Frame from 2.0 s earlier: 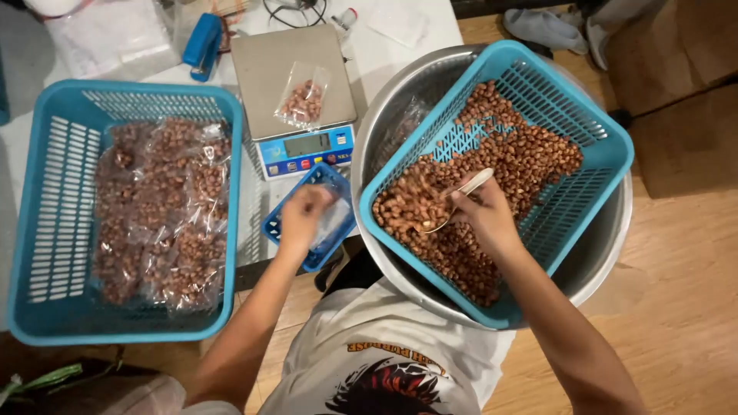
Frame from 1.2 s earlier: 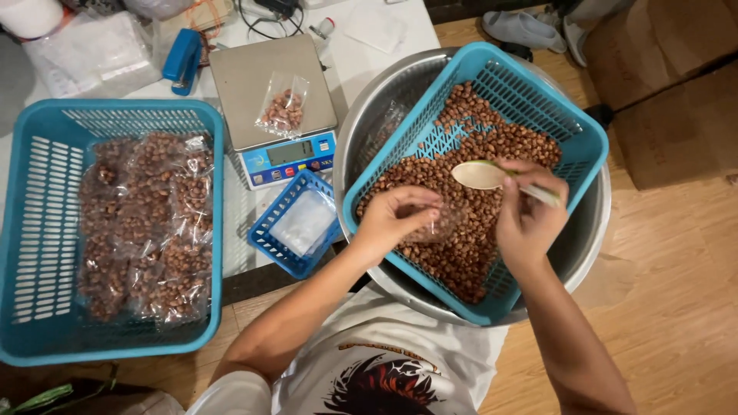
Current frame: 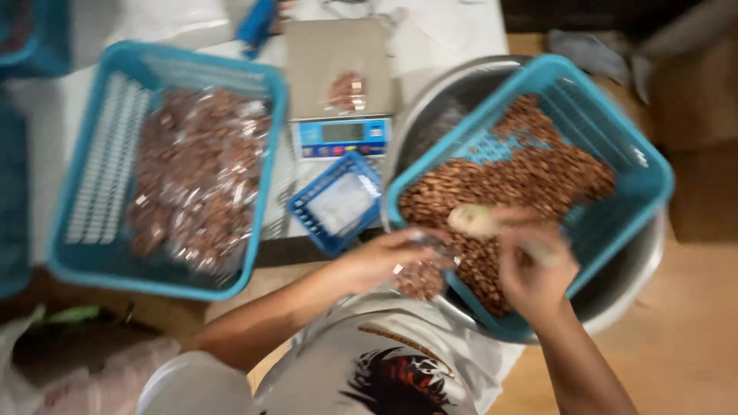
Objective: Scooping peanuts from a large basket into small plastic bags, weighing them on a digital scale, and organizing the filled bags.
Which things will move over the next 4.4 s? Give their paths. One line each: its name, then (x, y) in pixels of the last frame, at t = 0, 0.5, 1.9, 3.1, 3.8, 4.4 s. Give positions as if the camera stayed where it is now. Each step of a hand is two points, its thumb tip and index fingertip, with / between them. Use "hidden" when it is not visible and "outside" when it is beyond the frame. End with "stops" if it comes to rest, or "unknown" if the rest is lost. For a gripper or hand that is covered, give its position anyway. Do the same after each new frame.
cream plastic spoon: (496, 228) (549, 228) (527, 207) (511, 185) (497, 206) (525, 157)
small clear peanut bag: (422, 270) (225, 209) hidden hidden hidden hidden
small clear peanut bag: (347, 89) (347, 89) (347, 89) (444, 222) (458, 267) (223, 153)
small clear peanut bag: hidden hidden (479, 227) (359, 90) stops
left hand: (440, 251)/(453, 238) (244, 196)/(244, 189) (489, 214)/(492, 192) (454, 198)/(461, 190) (466, 246)/(473, 245) (242, 157)/(244, 149)
right hand: (497, 225)/(500, 233) (545, 229)/(553, 224) (527, 204)/(532, 204) (522, 177)/(538, 177) (506, 197)/(520, 192) (534, 146)/(546, 144)

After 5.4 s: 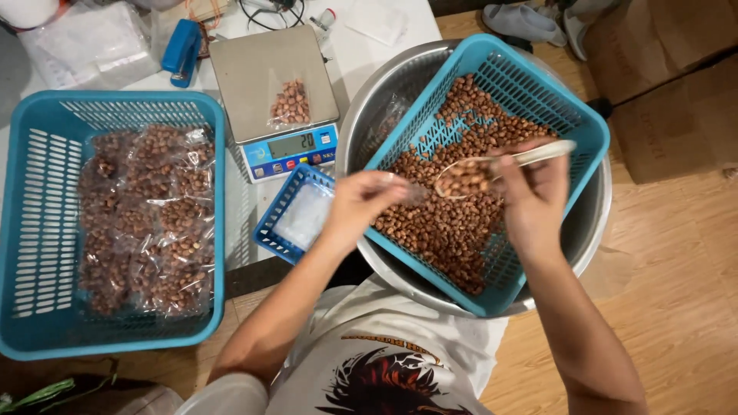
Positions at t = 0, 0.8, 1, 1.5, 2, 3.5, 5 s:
cream plastic spoon: (496, 168) (486, 185) (482, 185) (466, 179) (447, 192) (503, 165) (489, 195)
small clear peanut bag: (289, 101) (289, 101) (309, 113) (356, 141) (426, 254) hidden hidden
small clear peanut bag: (404, 191) (336, 130) (298, 106) (284, 99) (284, 99) (284, 99) (154, 104)
small clear peanut bag: hidden hidden hidden hidden hidden (413, 195) (291, 100)
left hand: (404, 193)/(402, 180) (331, 111)/(325, 110) (285, 80)/(284, 79) (328, 115)/(330, 118) (437, 224)/(455, 227) (415, 195)/(412, 178) (136, 69)/(139, 50)
right hand: (506, 158)/(523, 150) (486, 176)/(503, 172) (491, 175)/(502, 175) (476, 168)/(487, 168) (456, 182)/(468, 175) (512, 157)/(530, 150) (495, 186)/(508, 182)

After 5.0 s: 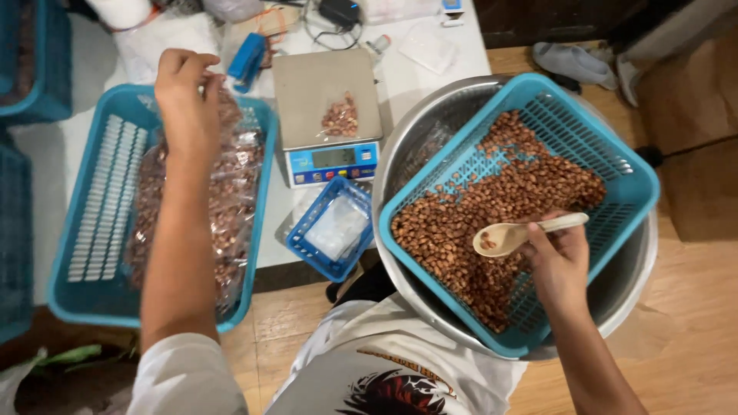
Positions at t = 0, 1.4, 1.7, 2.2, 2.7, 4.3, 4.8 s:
cream plastic spoon: (525, 233) (500, 201) (530, 217) (544, 222) (541, 256) hidden hidden
small clear peanut bag: (339, 116) (339, 116) (339, 116) (339, 116) (339, 116) (150, 153) (178, 151)
small clear peanut bag: hidden (405, 213) (478, 234) (442, 196) (322, 87) (350, 115) (350, 115)
left hand: (212, 76)/(218, 60) (412, 209)/(409, 196) (483, 231)/(484, 207) (450, 197)/(448, 184) (327, 82)/(318, 68) (139, 130)/(147, 116) (189, 130)/(199, 129)
right hand: (533, 225)/(546, 223) (504, 191)/(516, 187) (525, 212)/(538, 213) (559, 215)/(578, 220) (547, 251)/(566, 249) unknown

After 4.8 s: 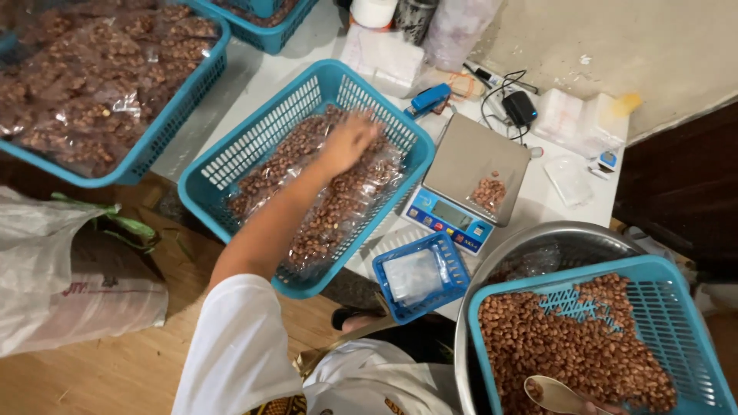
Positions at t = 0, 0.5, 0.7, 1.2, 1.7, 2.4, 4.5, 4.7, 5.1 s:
cream plastic spoon: hidden (574, 408) (573, 395) (555, 309) (553, 336) (674, 383) outside outside outside
small clear peanut bag: (369, 136) (387, 154) hidden hidden hidden hidden hidden hidden hidden
small clear peanut bag: hidden hidden hidden hidden (447, 273) (589, 347) hidden hidden hidden
left hand: (384, 126)/(384, 129) (397, 166)/(402, 139) (397, 170)/(405, 144) (415, 293)/(425, 271) (428, 293)/(434, 291) (575, 357)/(584, 332) unknown

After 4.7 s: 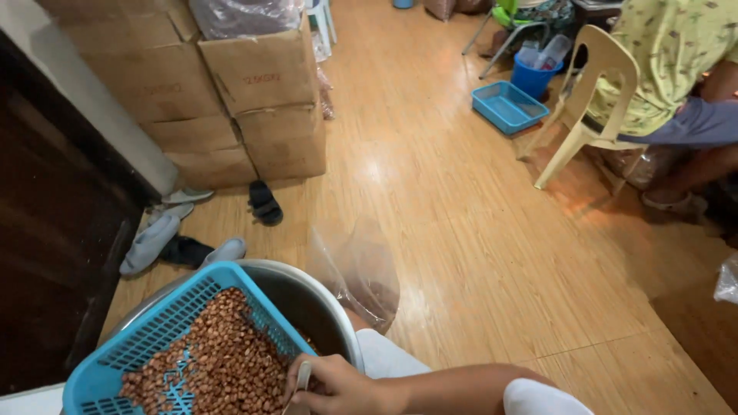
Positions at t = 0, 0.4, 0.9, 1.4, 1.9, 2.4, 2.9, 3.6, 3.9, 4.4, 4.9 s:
cream plastic spoon: (300, 384) outside (192, 336) outside outside outside outside outside outside outside outside
right hand: (293, 392)/(292, 385) outside (203, 325)/(194, 326) outside outside outside outside outside outside outside outside

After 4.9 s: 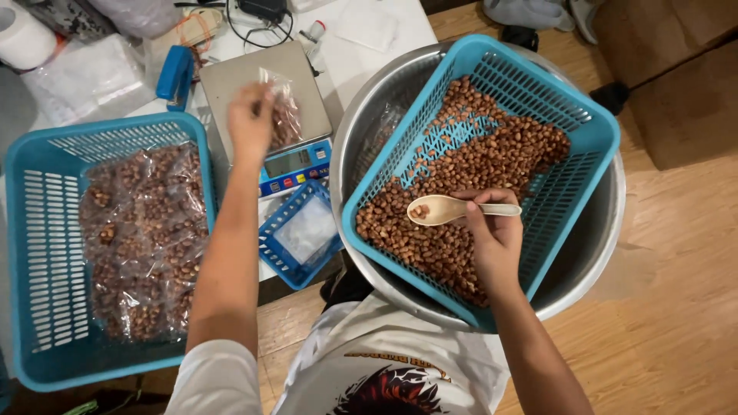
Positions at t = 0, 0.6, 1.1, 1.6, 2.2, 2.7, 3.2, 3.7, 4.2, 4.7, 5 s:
cream plastic spoon: (459, 210) (477, 197) (456, 182) (419, 189) (480, 178) (492, 184) (500, 197) (491, 218) (478, 226) (415, 195) (497, 165)
small clear peanut bag: (270, 106) (275, 120) (275, 120) (275, 120) (275, 120) (275, 120) (197, 134) (105, 151) hidden hidden hidden
small clear peanut bag: (286, 122) (364, 229) (123, 206) hidden hidden hidden hidden hidden hidden hidden hidden
small clear peanut bag: hidden hidden hidden hidden (396, 205) (436, 230) (291, 118) (280, 114) stops
small clear peanut bag: hidden hidden hidden hidden hidden hidden hidden hidden hidden (311, 203) (409, 211)
left hand: (273, 91)/(273, 90) (352, 214)/(368, 199) (145, 202)/(143, 195) (327, 244)/(327, 229) (386, 214)/(378, 193) (440, 225)/(438, 200) (274, 101)/(274, 97) (122, 137)/(118, 129) (313, 226)/(314, 213) (307, 196)/(310, 191) (407, 222)/(404, 195)
right hand: (472, 201)/(480, 200) (485, 204)/(496, 205) (465, 174)/(474, 169) (413, 190)/(416, 189) (486, 167)/(504, 155) (500, 174)/(515, 169) (510, 186)/(522, 180) (500, 211)/(511, 202) (477, 233)/(481, 210) (416, 182)/(424, 176) (497, 159)/(516, 152)

